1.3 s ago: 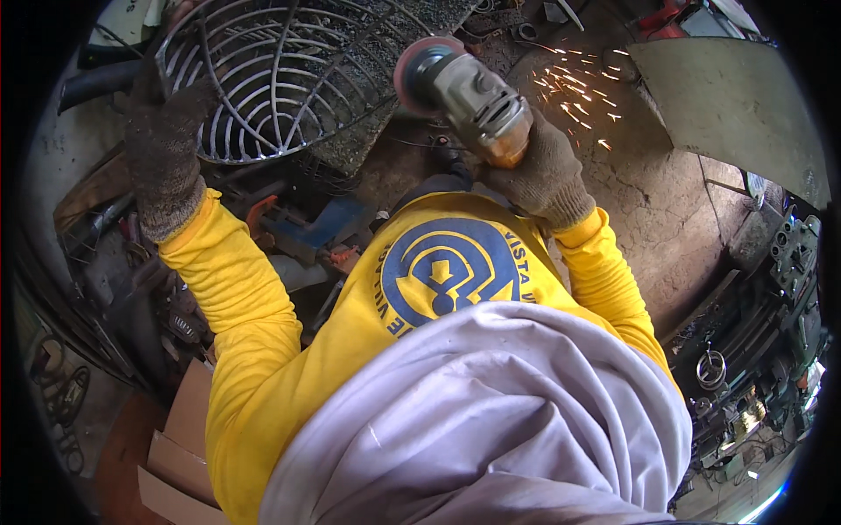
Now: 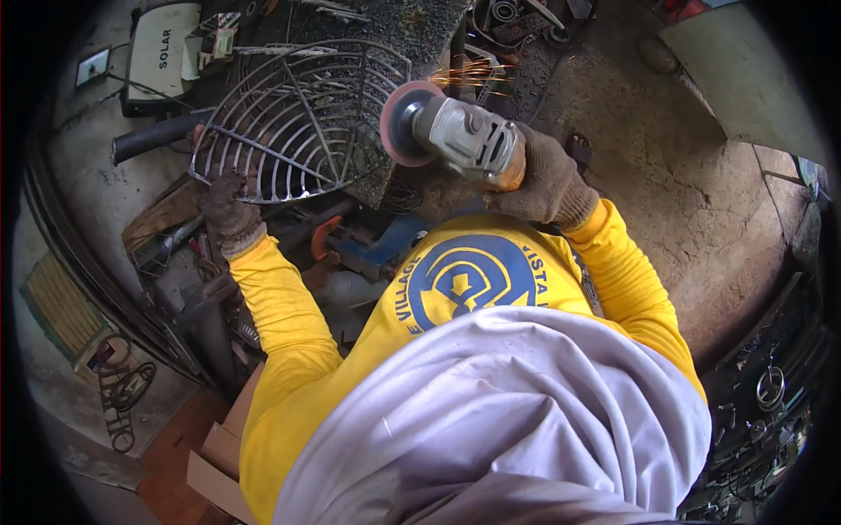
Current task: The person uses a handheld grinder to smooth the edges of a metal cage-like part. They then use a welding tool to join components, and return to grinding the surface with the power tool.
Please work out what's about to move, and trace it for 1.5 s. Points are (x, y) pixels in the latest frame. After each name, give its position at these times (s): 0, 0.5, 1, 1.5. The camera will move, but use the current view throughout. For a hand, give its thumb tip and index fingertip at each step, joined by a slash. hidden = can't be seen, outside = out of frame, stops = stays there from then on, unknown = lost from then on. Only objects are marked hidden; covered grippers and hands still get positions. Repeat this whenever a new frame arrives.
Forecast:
handheld angle grinder: (460, 135) (449, 126) (468, 109) (469, 127)
left hand: (234, 178)/(204, 127) (234, 173)/(207, 126) (240, 159)/(217, 121) (233, 163)/(214, 126)
right hand: (486, 199)/(484, 129) (483, 196)/(488, 123) (494, 189)/(503, 119) (493, 188)/(496, 127)

